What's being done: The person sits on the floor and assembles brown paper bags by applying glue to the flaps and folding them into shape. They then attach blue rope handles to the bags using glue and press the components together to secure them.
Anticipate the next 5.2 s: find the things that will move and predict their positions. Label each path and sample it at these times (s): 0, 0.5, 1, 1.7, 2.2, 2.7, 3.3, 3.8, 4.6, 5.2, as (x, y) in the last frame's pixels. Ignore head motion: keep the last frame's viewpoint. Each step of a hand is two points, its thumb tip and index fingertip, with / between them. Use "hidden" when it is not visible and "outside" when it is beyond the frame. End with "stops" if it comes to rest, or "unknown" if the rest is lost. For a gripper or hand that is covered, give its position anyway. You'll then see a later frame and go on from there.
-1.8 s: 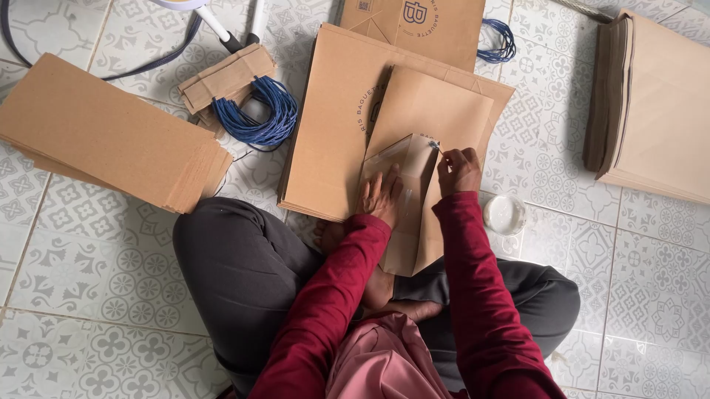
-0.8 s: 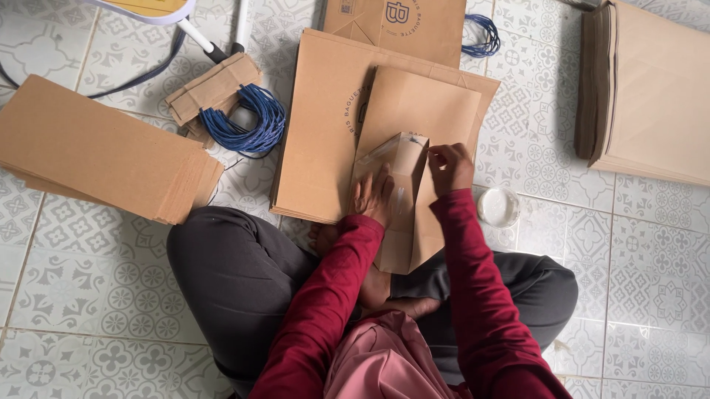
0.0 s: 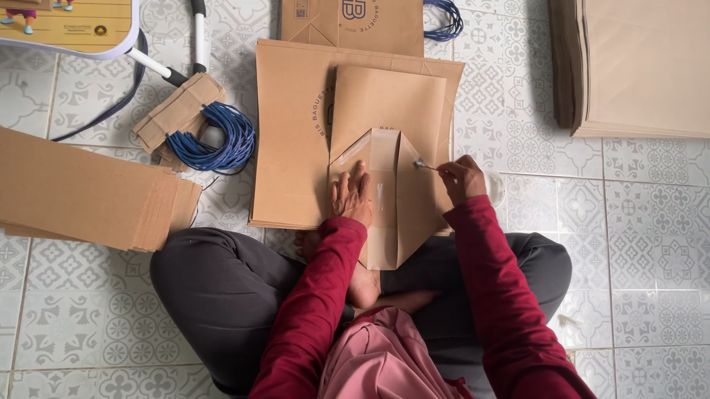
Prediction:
thin blue-tipped glue brush: (435, 168) (416, 142) (439, 171) (441, 173) (418, 149) (431, 165) (440, 172) (435, 169) (429, 242) (418, 251)
right hand: (440, 172)/(439, 168) (422, 144)/(421, 143) (447, 171)/(445, 170) (450, 173)/(450, 173) (425, 150)/(425, 149) (436, 166)/(436, 164) (446, 173)/(446, 171) (441, 170)/(441, 168) (435, 245)/(434, 241) (424, 254)/(423, 252)

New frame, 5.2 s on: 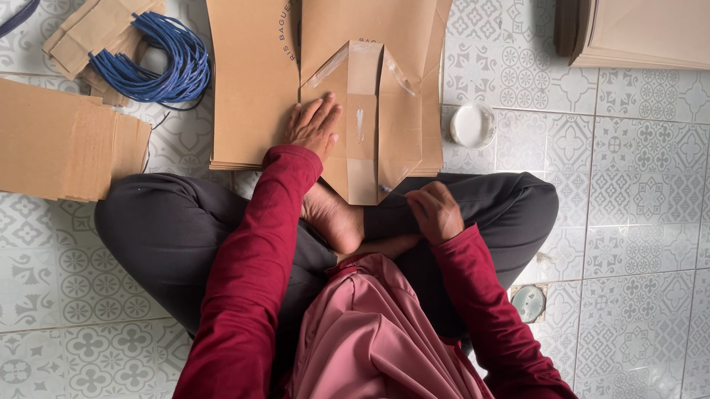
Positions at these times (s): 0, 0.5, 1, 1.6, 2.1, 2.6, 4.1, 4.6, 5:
thin blue-tipped glue brush: (403, 195) (398, 201) (408, 194) (423, 172) (429, 161) (434, 161) (374, 200) (367, 202) (386, 204)
right hand: (409, 198)/(408, 195) (406, 205)/(402, 204) (414, 198)/(410, 196) (431, 172)/(428, 173) (436, 155)/(436, 156) (441, 157)/(441, 158) (381, 200)/(379, 198) (372, 201)/(371, 199) (394, 207)/(392, 206)

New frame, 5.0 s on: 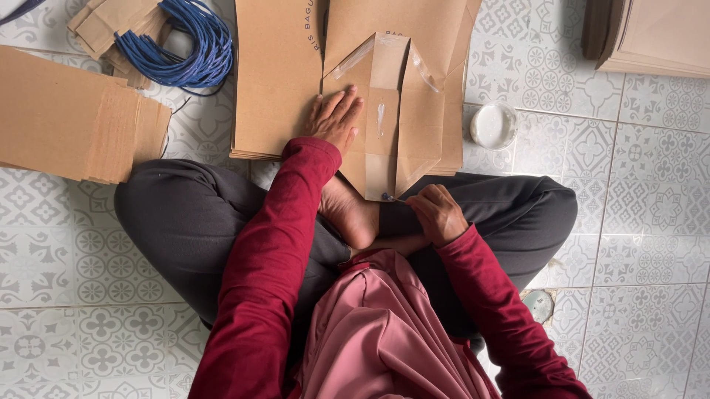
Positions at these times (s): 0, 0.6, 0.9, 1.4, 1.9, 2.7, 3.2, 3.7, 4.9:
thin blue-tipped glue brush: (403, 201) (409, 201) (386, 197) (398, 197) (404, 195) (468, 144) (500, 139) (499, 139) (424, 147)
right hand: (411, 204)/(408, 202) (418, 201)/(414, 203) (396, 196)/(391, 198) (402, 199)/(401, 197) (411, 197)/(408, 197) (477, 153)/(473, 151) (507, 142)/(506, 140) (505, 143)/(506, 140) (437, 146)/(433, 143)

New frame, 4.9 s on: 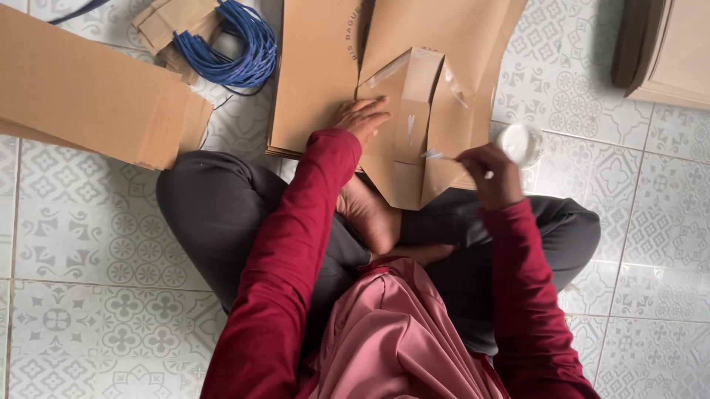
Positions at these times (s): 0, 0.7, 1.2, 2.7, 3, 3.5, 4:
thin blue-tipped glue brush: (450, 158) (394, 181) (379, 159) (379, 164) (377, 157) (384, 169) (401, 196)
right hand: (463, 158)/(459, 156) (402, 177)/(402, 179) (385, 155)/(385, 159) (387, 159)/(390, 164) (382, 154)/(384, 159) (390, 165)/(392, 171) (407, 197)/(407, 198)

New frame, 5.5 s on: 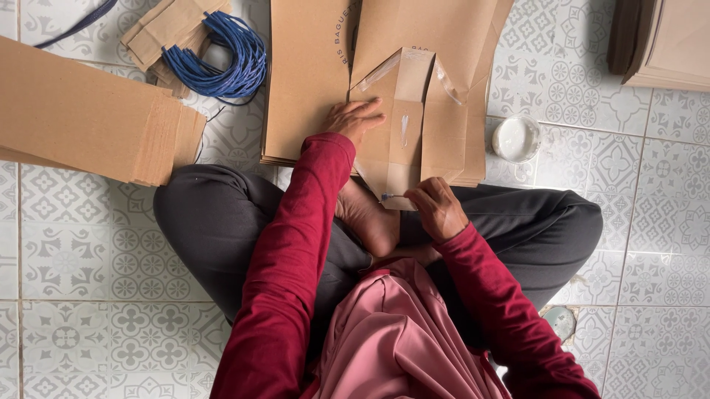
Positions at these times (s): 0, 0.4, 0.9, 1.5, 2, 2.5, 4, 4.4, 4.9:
thin blue-tipped glue brush: (403, 196) (384, 167) (387, 176) (451, 174) (539, 151) (550, 150) stops
left hand: (359, 129)/(383, 119) (359, 130)/(384, 121) (358, 128)/(384, 119) (360, 129)/(384, 118) (358, 129)/(368, 120) (356, 105)/(352, 78) (352, 109)/(367, 96) (348, 108)/(376, 104) (372, 109)/(367, 104)
right hand: (411, 194)/(407, 196) (388, 166)/(386, 167) (394, 174)/(390, 176) (462, 179)/(455, 179) (539, 156)/(542, 148) (478, 118)/(482, 95) (455, 114)/(439, 98) (461, 116)/(433, 106) (451, 118)/(432, 111)

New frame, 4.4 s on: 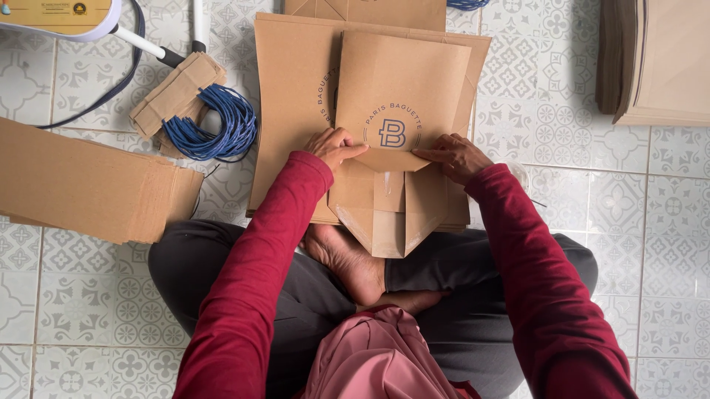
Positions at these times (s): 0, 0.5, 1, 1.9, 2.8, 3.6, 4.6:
left hand: (337, 156)/(362, 152) (359, 157)/(354, 152) (349, 163)/(352, 153) (347, 176)/(354, 175) (339, 172)/(358, 167) (349, 179)/(362, 178) (339, 181)/(362, 184)
right hand: (446, 161)/(417, 152) (436, 163)/(416, 158) (373, 163)/(374, 163) (365, 166)/(369, 161) (427, 167)/(436, 157) (402, 191)/(435, 157) (409, 189)/(431, 163)

